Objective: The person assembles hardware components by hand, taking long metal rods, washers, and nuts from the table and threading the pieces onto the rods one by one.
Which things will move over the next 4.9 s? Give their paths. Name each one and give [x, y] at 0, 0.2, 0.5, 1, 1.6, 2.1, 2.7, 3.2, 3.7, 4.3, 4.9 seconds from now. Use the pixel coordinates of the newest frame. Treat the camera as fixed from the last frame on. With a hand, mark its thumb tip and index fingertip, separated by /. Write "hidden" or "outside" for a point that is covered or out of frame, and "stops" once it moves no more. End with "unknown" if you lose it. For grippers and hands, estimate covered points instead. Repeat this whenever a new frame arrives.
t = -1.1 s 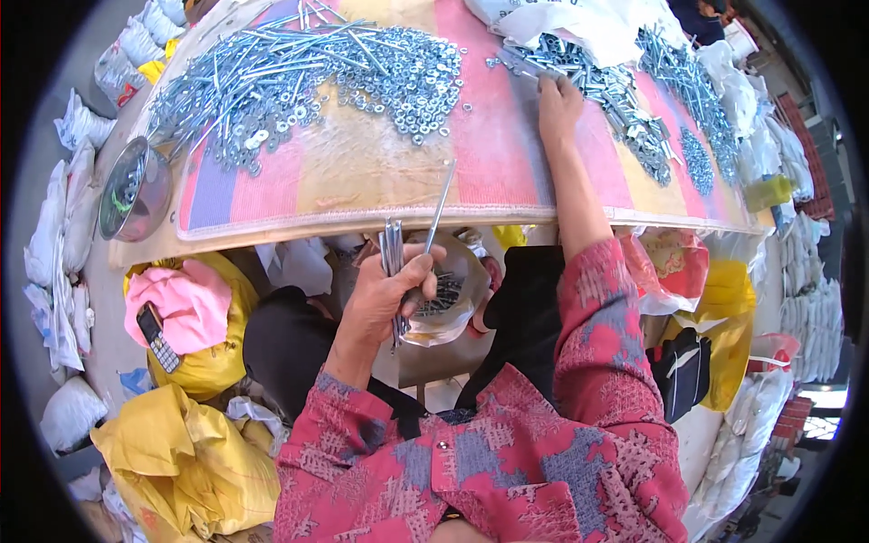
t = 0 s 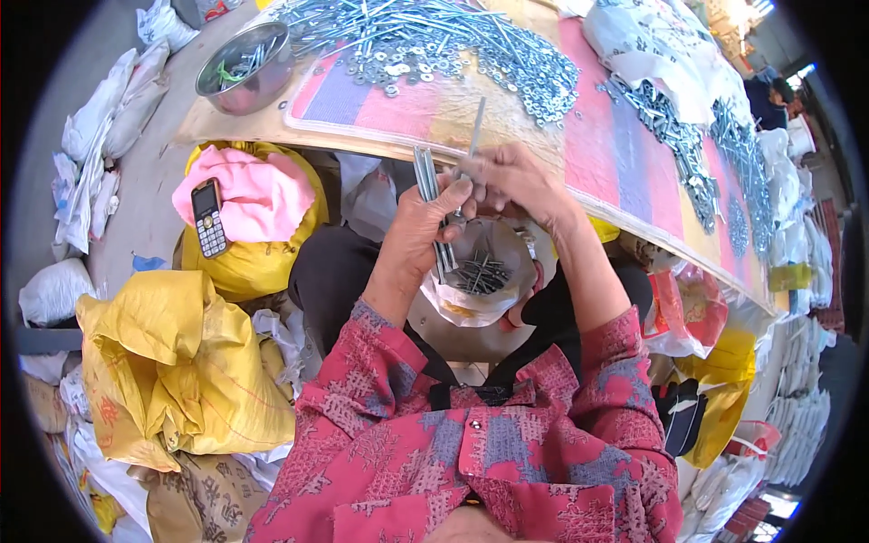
bundle of long metal rods: [433, 210] [409, 197] [400, 207] [433, 212] [434, 206] [422, 192] [453, 224] [485, 223] [481, 213] [485, 218] [491, 224]
long threaded metal rod: [472, 147] [426, 134] [443, 143] [469, 159] hidden hidden [495, 159] [523, 183] [530, 164] [537, 171] [550, 182]
small metal washer: hidden hidden hidden [483, 113] [463, 157] hidden hidden [517, 198] [516, 192] [522, 198] [531, 208]
small metal nut: hidden hidden hidden hidden hidden hidden [516, 117] [542, 140] [518, 189] [524, 195] [533, 205]
left hand: [465, 184]/[468, 181] [435, 161]/[440, 159] [428, 178]/[428, 165] [465, 186]/[467, 183] [455, 171]/[465, 175] [459, 171]/[462, 171] [484, 193]/[487, 194] [515, 203]/[518, 209] [517, 200]/[513, 203] [523, 207]/[519, 209] [529, 218]/[526, 217]
right hand: [465, 161]/[457, 175] [452, 80]/[455, 81] [427, 93]/[433, 83] [483, 109]/[480, 126] [474, 145]/[469, 134] [477, 82]/[478, 77] [521, 115]/[507, 130] [540, 155]/[539, 151] [596, 84]/[596, 76] [600, 142]/[604, 137] [580, 142]/[576, 153]

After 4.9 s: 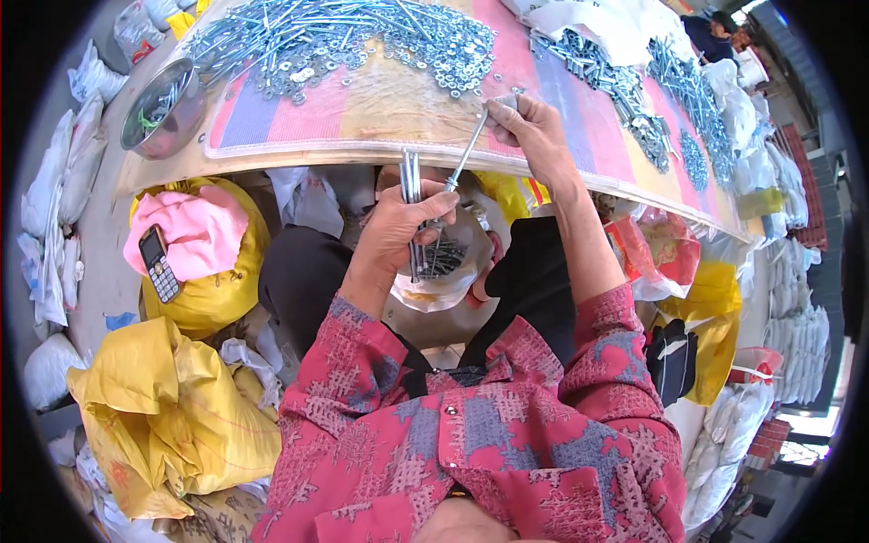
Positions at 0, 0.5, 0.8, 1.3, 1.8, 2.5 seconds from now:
bundle of long metal rods: [413, 210] [392, 200] [360, 191] [384, 193] [393, 196] [434, 236]
long threaded metal rod: [466, 153] [431, 133] [383, 119] [426, 124] [457, 156] [460, 186]
short metal sleeve: [502, 103] [424, 156] [383, 142] [420, 154] [444, 175] hidden
left hand: [451, 195]/[449, 195] [431, 179]/[429, 180] [400, 165]/[400, 166] [415, 169]/[417, 169] [436, 210]/[434, 204] [459, 224]/[469, 237]
right hand: [491, 104]/[491, 117] [442, 130]/[426, 137] [498, 134]/[434, 132] [465, 129]/[416, 139] [432, 183]/[420, 190] [458, 189]/[452, 199]

